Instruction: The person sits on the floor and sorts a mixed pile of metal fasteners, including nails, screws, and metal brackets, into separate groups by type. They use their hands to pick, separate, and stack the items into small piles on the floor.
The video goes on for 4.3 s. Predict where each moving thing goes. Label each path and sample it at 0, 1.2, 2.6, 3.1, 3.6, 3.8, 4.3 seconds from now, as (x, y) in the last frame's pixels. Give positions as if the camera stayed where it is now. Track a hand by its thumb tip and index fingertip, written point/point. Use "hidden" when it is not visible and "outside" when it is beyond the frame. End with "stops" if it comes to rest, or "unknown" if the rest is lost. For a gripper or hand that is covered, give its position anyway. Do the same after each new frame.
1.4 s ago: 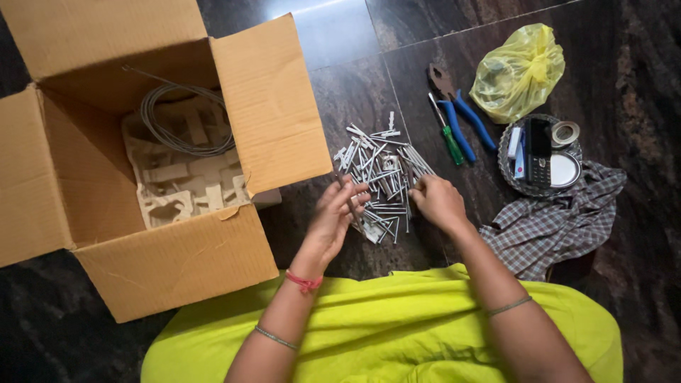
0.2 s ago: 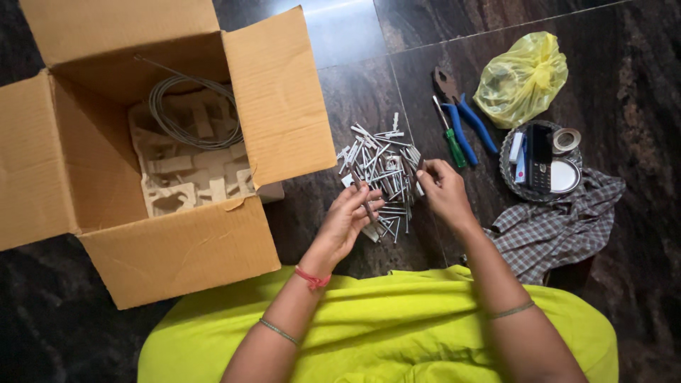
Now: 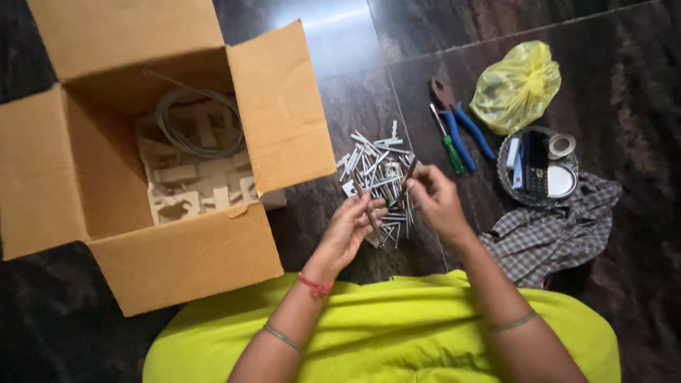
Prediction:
long rusty nail: (408, 179) (369, 203) hidden hidden hidden hidden hidden
long silver nail: hidden hidden hidden (426, 169) (440, 162) stops
right hand: (408, 183)/(409, 178) (397, 217)/(373, 206) (419, 215)/(413, 203) (417, 209)/(407, 189) (402, 220)/(393, 203) (396, 222)/(380, 205) (395, 216)/(392, 207)

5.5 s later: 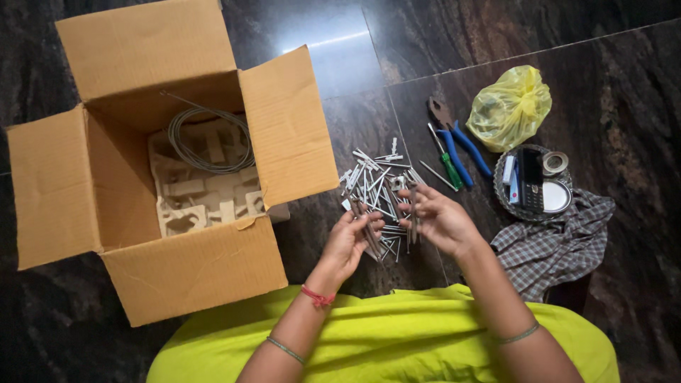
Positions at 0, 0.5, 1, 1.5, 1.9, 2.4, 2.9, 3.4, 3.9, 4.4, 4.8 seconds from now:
long rusty nail: (413, 216) (384, 227) hidden hidden hidden hidden hidden hidden hidden hidden hidden
left hand: (363, 216)/(366, 207) (367, 217)/(376, 210) (366, 215)/(373, 210) (362, 210)/(371, 205) (360, 210)/(363, 202) (358, 208)/(360, 202) stops
right hand: (421, 207)/(413, 187) (395, 231)/(383, 196) (406, 221)/(394, 191) (422, 216)/(424, 187) (412, 224)/(411, 213) (413, 221)/(403, 214) (402, 205)/(401, 199) (411, 208)/(410, 201) (399, 218)/(402, 213) (403, 210)/(406, 204) (403, 223)/(394, 214)

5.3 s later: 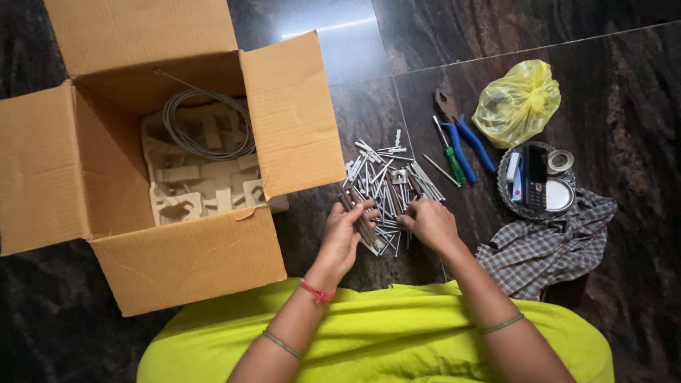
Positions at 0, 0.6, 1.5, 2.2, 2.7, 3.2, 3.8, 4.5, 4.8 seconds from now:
bunch of long rusty nails: (359, 215) (364, 217) (384, 238) (387, 244) (355, 222) (364, 223) stops
long rusty nail: (396, 200) (415, 199) (392, 229) hidden hidden hidden hidden hidden hidden
left hand: (359, 204)/(360, 201) (362, 206)/(367, 197) (372, 207)/(390, 216) (392, 227)/(399, 220) (357, 208)/(355, 202) (360, 209)/(364, 204) stops
right hand: (400, 221)/(410, 218) (417, 207)/(428, 205) (398, 215)/(394, 204) (391, 213)/(393, 207) (446, 185)/(450, 179) (431, 208)/(434, 201) (419, 217)/(422, 207) (428, 202)/(418, 199) (425, 198)/(421, 196)

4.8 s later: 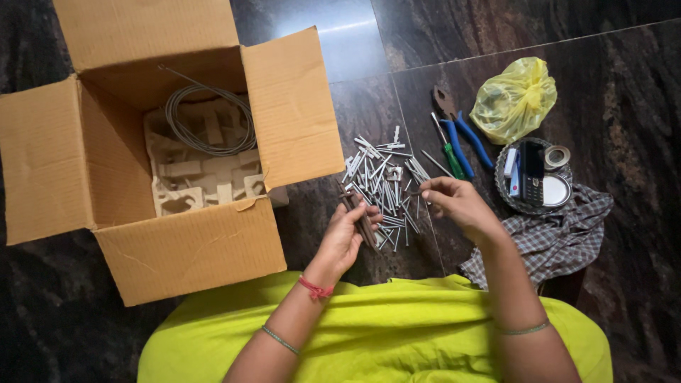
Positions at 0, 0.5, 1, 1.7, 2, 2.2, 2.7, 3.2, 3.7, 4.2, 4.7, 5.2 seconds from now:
bunch of long rusty nails: (362, 220) (365, 220) (371, 227) (391, 241) (392, 242) (392, 242) (383, 236) stops
long rusty nail: (419, 204) (418, 205) (407, 222) (397, 234) (397, 236) (397, 237) hidden hidden hidden hidden hidden hidden
left hand: (362, 204)/(362, 199) (360, 206)/(366, 199) (368, 209)/(375, 205) (380, 213)/(403, 223) (386, 220)/(396, 220) (386, 219)/(398, 218) (374, 212)/(386, 209) (381, 218)/(389, 212) (386, 218)/(392, 211) (380, 219)/(388, 209) (369, 216)/(388, 209) (369, 204)/(388, 208)
right hand: (425, 195)/(421, 193) (419, 188)/(418, 187) (412, 190)/(404, 192) (393, 199)/(392, 204) (394, 201)/(394, 199) (393, 201)/(391, 200) (387, 207)/(379, 195) (393, 201)/(385, 199) (392, 203)/(383, 201) (394, 200)/(390, 198) (400, 196)/(393, 193) (395, 204)/(387, 194)

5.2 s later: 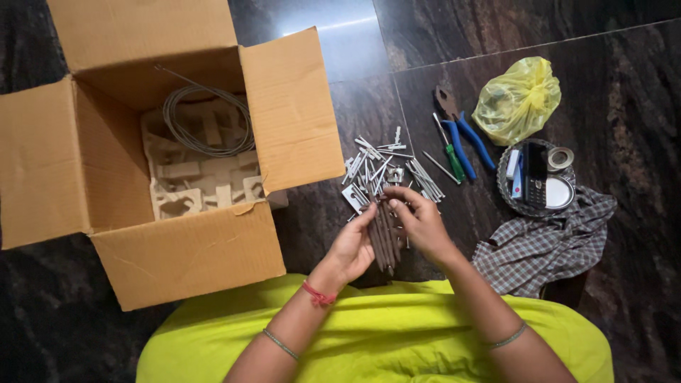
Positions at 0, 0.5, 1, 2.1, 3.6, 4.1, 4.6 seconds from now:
bunch of long rusty nails: (384, 234) (367, 220) (364, 224) (455, 176) (430, 180) (435, 174) (432, 173)
left hand: (369, 205)/(388, 210) (377, 212)/(377, 208) (357, 202)/(361, 200) (345, 189)/(364, 188) (364, 171)/(347, 161) (400, 169)/(385, 136) (410, 184)/(407, 155)
right hand: (395, 206)/(387, 196) (395, 205)/(384, 200) (388, 206)/(377, 205) (439, 177)/(445, 174) (422, 182)/(430, 174) (428, 173)/(431, 166) (424, 173)/(427, 164)

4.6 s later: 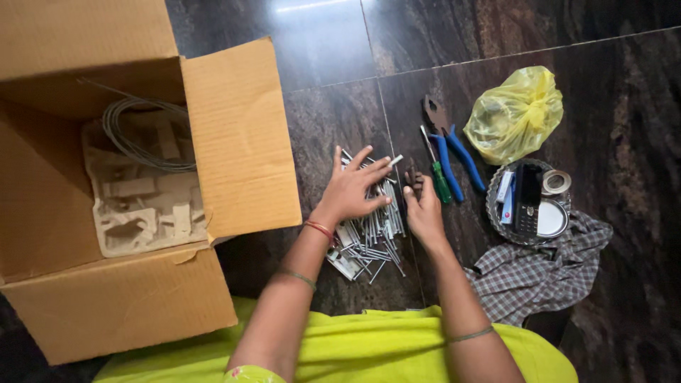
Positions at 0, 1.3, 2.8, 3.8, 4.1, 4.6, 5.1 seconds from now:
bunch of long rusty nails: (415, 187) (407, 200) (414, 189) (336, 109) (329, 107) (329, 107) (328, 118)
pile of silver screws and brackets: (367, 220) (362, 237) (362, 228) (343, 229) stops
left hand: (390, 202)/(389, 168) (332, 228)/(329, 210) (362, 200)/(348, 169) (356, 196)/(332, 158) (354, 192)/(330, 158) (353, 190)/(327, 162) (352, 188)/(323, 157)
right hand: (407, 187)/(411, 177) (403, 204)/(404, 196) (407, 192)/(409, 186) (334, 114)/(342, 102) (335, 109)/(338, 103) (314, 120)/(336, 107) (320, 122)/(339, 108)

